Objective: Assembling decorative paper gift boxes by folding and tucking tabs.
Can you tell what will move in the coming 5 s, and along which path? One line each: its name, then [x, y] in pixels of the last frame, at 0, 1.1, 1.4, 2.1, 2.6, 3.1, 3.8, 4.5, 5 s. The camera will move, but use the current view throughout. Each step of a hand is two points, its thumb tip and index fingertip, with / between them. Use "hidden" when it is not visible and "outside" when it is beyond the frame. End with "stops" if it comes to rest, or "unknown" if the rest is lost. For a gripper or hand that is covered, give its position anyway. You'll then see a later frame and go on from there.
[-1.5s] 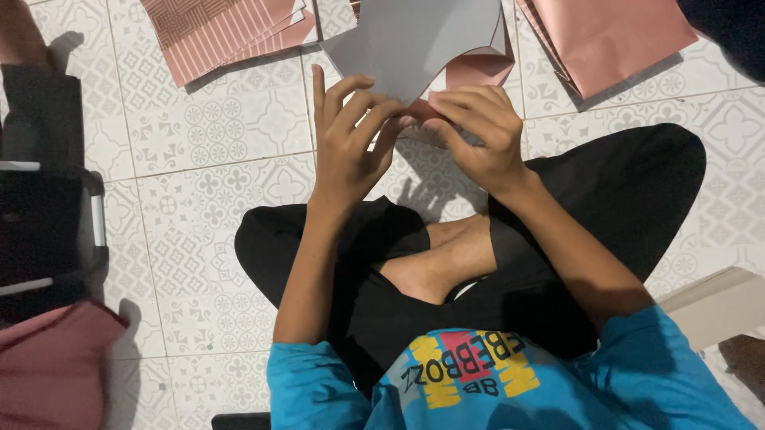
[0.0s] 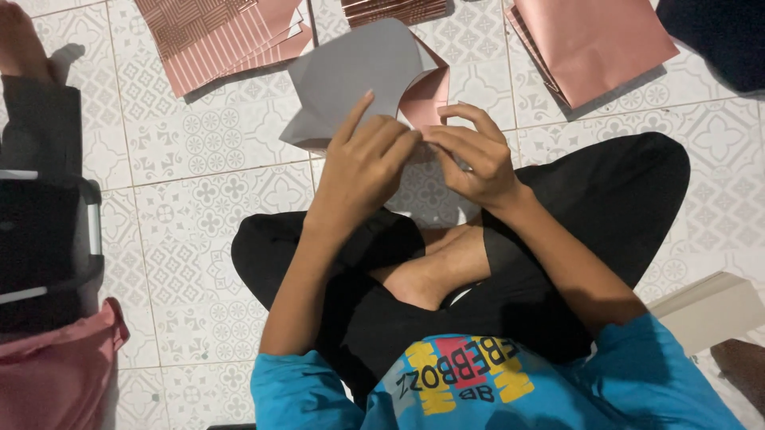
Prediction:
rose-gold paper gift box with white lining: [377, 93] [377, 109] [411, 98] [453, 87] [461, 88] [476, 94] [479, 98] [479, 108] [456, 97]
left hand: [419, 142]/[412, 133] [415, 152]/[418, 159] [394, 175]/[403, 169] [426, 179]/[421, 160] [428, 168]/[429, 156] [433, 164]/[435, 159] [436, 162]/[433, 164] [437, 176]/[411, 123] [386, 135]/[372, 102]
right hand: [427, 138]/[423, 135] [440, 159]/[434, 149] [474, 125]/[450, 99] [483, 150]/[454, 144] [473, 152]/[455, 144] [472, 147]/[458, 141] [450, 147]/[469, 148] [463, 166]/[499, 159] [515, 131]/[487, 129]

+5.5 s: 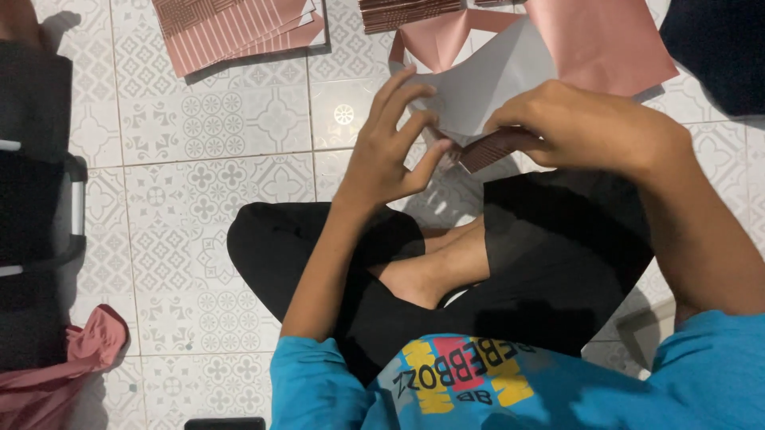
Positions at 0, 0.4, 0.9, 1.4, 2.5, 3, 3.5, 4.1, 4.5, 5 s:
rose-gold paper gift box with white lining: [469, 86] [468, 82] [452, 98] [442, 101] [468, 84] [473, 83] [486, 80] [474, 83] [460, 85] [451, 84]
left hand: [453, 146]/[435, 129] [452, 144]/[450, 132] [401, 144]/[406, 136] [409, 129]/[426, 112] [453, 149]/[452, 132] [447, 162]/[416, 121] [452, 162]/[428, 126] [444, 166]/[447, 155] [448, 163]/[448, 147] [452, 160]/[456, 147]
right hand: [521, 148]/[500, 138] [517, 155]/[471, 143] [508, 157]/[483, 135] [494, 129]/[469, 98] [483, 151]/[485, 111] [482, 143]/[480, 105] [479, 148]/[472, 109] [470, 159]/[465, 151] [466, 159]/[459, 152] [471, 164]/[463, 150]

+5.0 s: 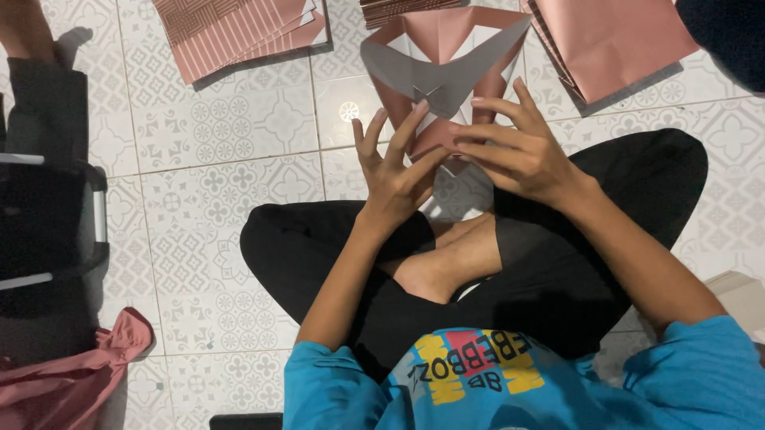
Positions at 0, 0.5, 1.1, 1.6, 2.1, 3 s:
rose-gold paper gift box with white lining: [442, 81] [443, 80] [471, 83] [460, 94] [444, 98] [431, 64]
left hand: [448, 158]/[450, 145] [452, 159]/[444, 141] [448, 161]/[450, 156] [429, 139]/[425, 99] [416, 147]/[408, 120] [428, 135]/[423, 129]
right hand: [468, 160]/[458, 147] [472, 147]/[468, 146] [463, 152]/[453, 149] [471, 162]/[458, 161] [455, 186]/[445, 184] [436, 134]/[439, 114]

